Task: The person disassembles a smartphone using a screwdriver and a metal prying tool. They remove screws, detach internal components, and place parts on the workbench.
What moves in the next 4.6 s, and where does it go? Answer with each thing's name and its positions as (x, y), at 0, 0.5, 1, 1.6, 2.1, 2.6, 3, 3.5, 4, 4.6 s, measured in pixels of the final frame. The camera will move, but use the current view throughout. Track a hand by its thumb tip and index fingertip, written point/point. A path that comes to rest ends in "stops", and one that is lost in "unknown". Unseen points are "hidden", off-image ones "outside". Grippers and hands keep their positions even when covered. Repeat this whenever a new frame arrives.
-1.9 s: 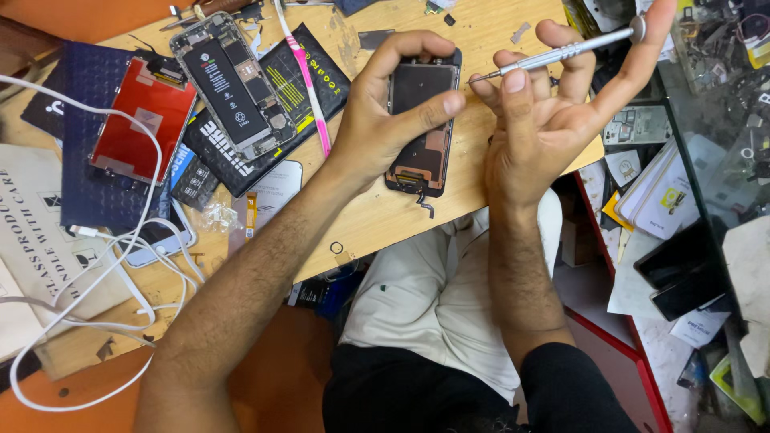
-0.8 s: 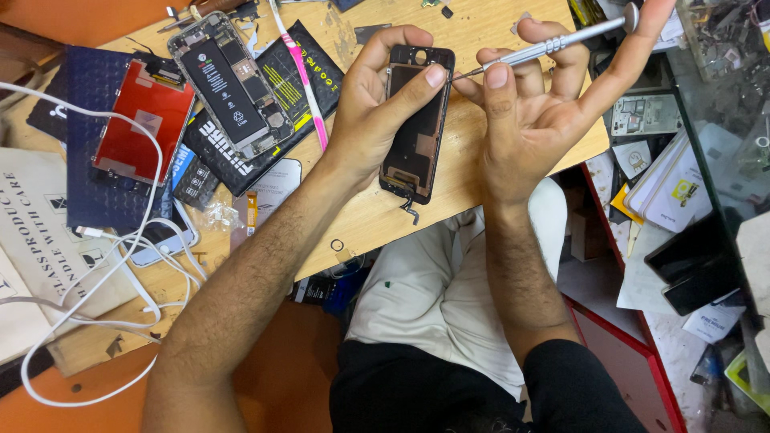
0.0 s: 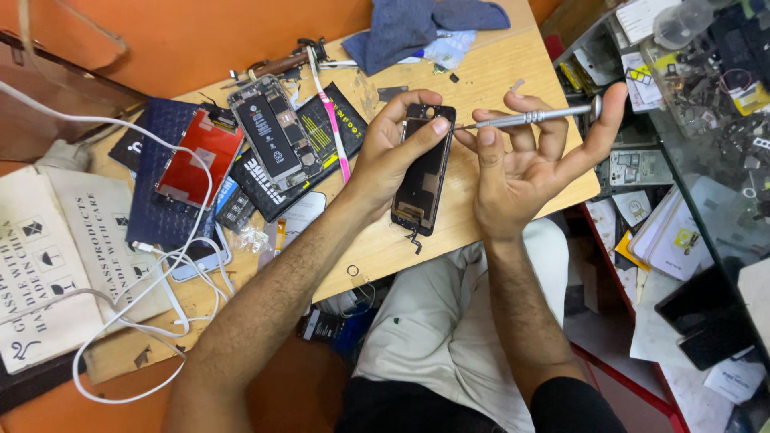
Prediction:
black phone screen assembly: (423, 168) (419, 178) (413, 178) (417, 179) (411, 152) (421, 130) (430, 138) (428, 138) (436, 145) (438, 143)
silver precision screwdriver: (529, 118) (514, 128) (512, 122) (521, 137) (466, 181) (558, 141) (615, 103) (601, 106) (574, 122) (535, 122)
left hand: (441, 124)/(438, 100) (440, 126)/(445, 110) (437, 129)/(447, 119) (442, 132)/(449, 118) (419, 123)/(410, 85) (436, 132)/(426, 102) (448, 139)/(435, 109) (447, 138)/(434, 108) (461, 155)/(454, 134) (471, 164)/(459, 149)
right hand: (491, 130)/(610, 116) (479, 128)/(574, 111) (482, 120)/(576, 93) (483, 125)/(576, 112) (432, 193)/(451, 167) (559, 144)/(542, 127) (587, 105)/(644, 81) (574, 112)/(624, 88) (544, 126)/(614, 90) (502, 131)/(606, 95)

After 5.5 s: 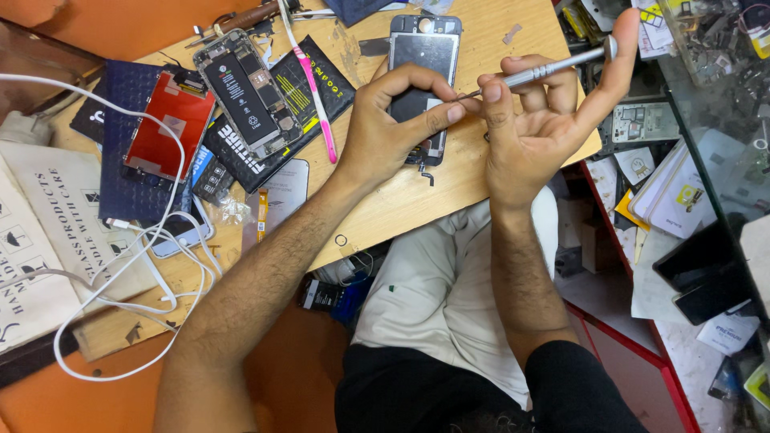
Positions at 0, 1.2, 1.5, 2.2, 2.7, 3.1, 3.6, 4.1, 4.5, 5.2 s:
black phone screen assembly: (421, 88) (421, 87) (421, 88) (421, 90) (422, 90) (421, 90) (422, 92) (418, 93) (421, 95) (425, 103)
silver precision screwdriver: (538, 73) (535, 84) (538, 83) (544, 70) (540, 75) (538, 78) (549, 75) (530, 78) (526, 78) (520, 101)
left hand: (458, 111)/(448, 99) (459, 115)/(449, 101) (460, 117)/(452, 99) (456, 111)/(448, 94) (458, 111)/(450, 97) (457, 112)/(451, 97) (443, 102)/(438, 74) (430, 92)/(426, 62) (433, 94)/(429, 67) (436, 99)/(431, 70)
right hand: (492, 78)/(627, 51) (489, 92)/(627, 69) (491, 88)/(628, 66) (509, 79)/(627, 54) (504, 94)/(616, 64) (500, 88)/(623, 64) (515, 80)/(637, 64) (494, 88)/(621, 71) (491, 88)/(618, 70) (494, 97)/(602, 82)

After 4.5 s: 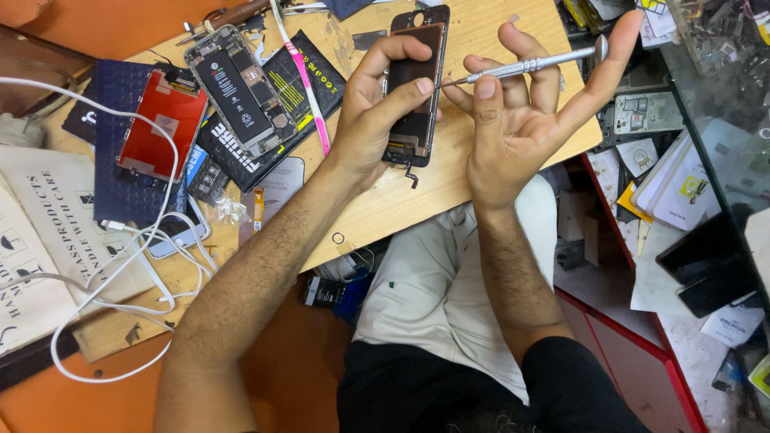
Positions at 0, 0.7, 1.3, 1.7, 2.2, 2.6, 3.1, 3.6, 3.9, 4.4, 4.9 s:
black phone screen assembly: (415, 85) (419, 93) (415, 94) (418, 86) (424, 79) (422, 69) (429, 74) stops
silver precision screwdriver: (525, 66) (518, 91) (510, 90) (516, 76) (612, 31) (607, 33) (558, 63) (537, 72) stops
left hand: (427, 84)/(423, 55) (430, 89)/(425, 58) (427, 88)/(425, 59) (428, 84)/(426, 54) (437, 102)/(418, 16) (430, 85)/(429, 51) (457, 105)/(444, 83) stops
right hand: (488, 77)/(622, 56) (491, 86)/(604, 70) (481, 84)/(593, 61) (477, 79)/(622, 47) (581, 46)/(702, 5) (578, 52)/(692, 13) (525, 68)/(659, 52) (503, 82)/(632, 63) (502, 78)/(633, 65) (497, 79)/(629, 68) (498, 81)/(631, 73)

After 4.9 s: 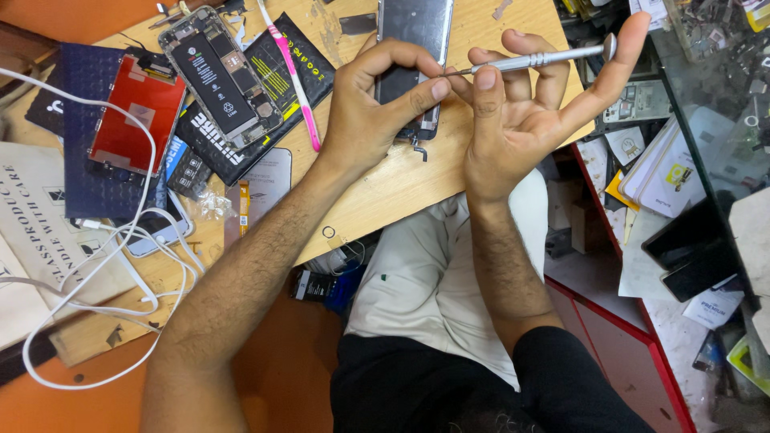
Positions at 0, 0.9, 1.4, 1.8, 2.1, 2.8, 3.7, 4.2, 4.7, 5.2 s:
black phone screen assembly: (411, 63) (409, 61) (400, 49) (402, 53) (404, 55) (408, 55) (412, 57) (463, 114) (409, 159) (411, 151)
silver precision screwdriver: (529, 60) (529, 64) (537, 70) (518, 66) (518, 65) (519, 90) (519, 107) (613, 81) (504, 175) (474, 202)
left hand: (445, 89)/(434, 74) (447, 92)/(429, 72) (421, 85)/(399, 22) (428, 94)/(403, 28) (426, 95)/(405, 28) (430, 98)/(410, 27) (435, 111)/(418, 35) (436, 152)/(439, 25) (407, 145)/(426, 103) (415, 162)/(425, 132)
right hand: (488, 68)/(626, 60) (485, 67)/(630, 58) (496, 78)/(639, 68) (482, 78)/(616, 54) (481, 80)/(612, 56) (494, 92)/(622, 74) (488, 106)/(611, 82) (591, 66)/(595, 48) (453, 180)/(462, 141) (436, 190)/(465, 164)

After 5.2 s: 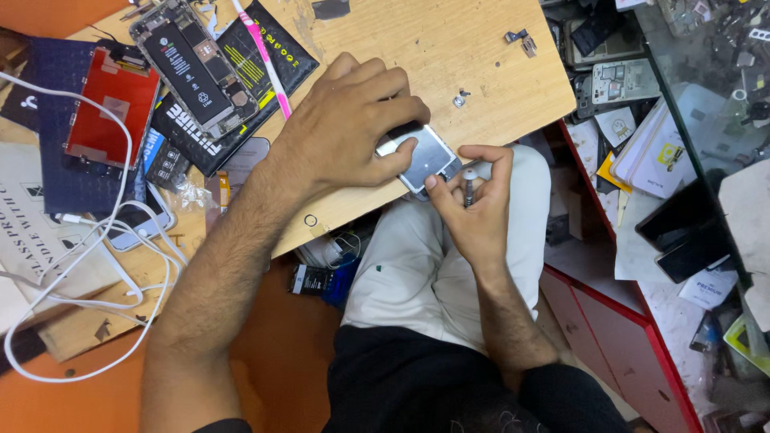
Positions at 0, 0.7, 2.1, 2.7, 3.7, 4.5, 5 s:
black phone screen assembly: (403, 138) (398, 130) (403, 123) (401, 125) (398, 130) stops
silver precision screwdriver: (468, 190) (498, 183) (450, 205) (439, 211) (436, 213) (436, 215) (435, 223)
small home button part: (461, 97) (459, 146) (416, 175) (411, 176) stops
right hand: (429, 178)/(459, 152) (470, 172)/(469, 149) (435, 182)/(424, 176) (424, 185)/(414, 178) (422, 187)/(414, 180) (422, 188)/(408, 181) (432, 193)/(411, 184)

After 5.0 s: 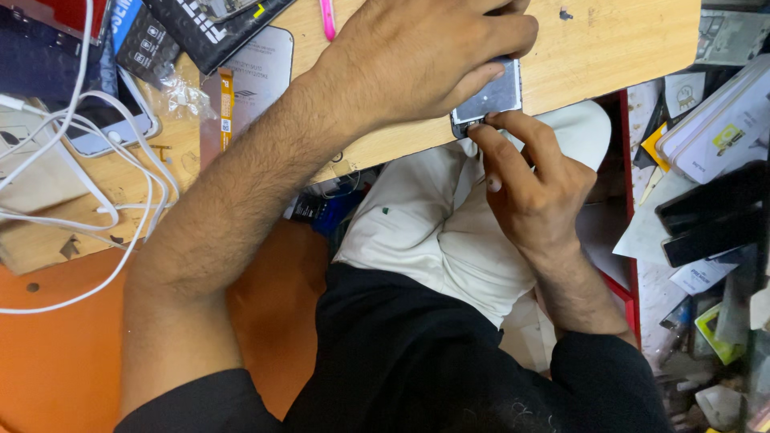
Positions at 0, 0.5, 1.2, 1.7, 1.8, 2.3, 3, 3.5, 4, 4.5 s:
black phone screen assembly: (482, 60) (483, 64) (484, 70) (513, 99) (546, 91) (604, 77) (606, 68) stops
silver precision screwdriver: (494, 184) (500, 182) (541, 186) (590, 176) (642, 163) (663, 139) (658, 133) stops
small home button part: (474, 124) (474, 125) (494, 127) (572, 122) (626, 99) (668, 44) hidden hidden hidden hidden
left hand: (495, 71)/(509, 37) (498, 71)/(505, 41) (504, 71)/(504, 38) (547, 102)/(554, 41) (570, 96)/(580, 43) (584, 87)/(590, 45) (585, 81)/(595, 42) (586, 83)/(601, 47) (586, 79)/(591, 47) (582, 81)/(585, 54)
right hand: (497, 146)/(479, 130) (489, 141)/(481, 130) (507, 137)/(522, 126) (556, 144)/(561, 121) (612, 127)/(611, 104) (679, 79)/(668, 52) (678, 73)/(670, 62) (680, 75)/(676, 72) (678, 73)/(668, 67) (670, 75)/(674, 72)

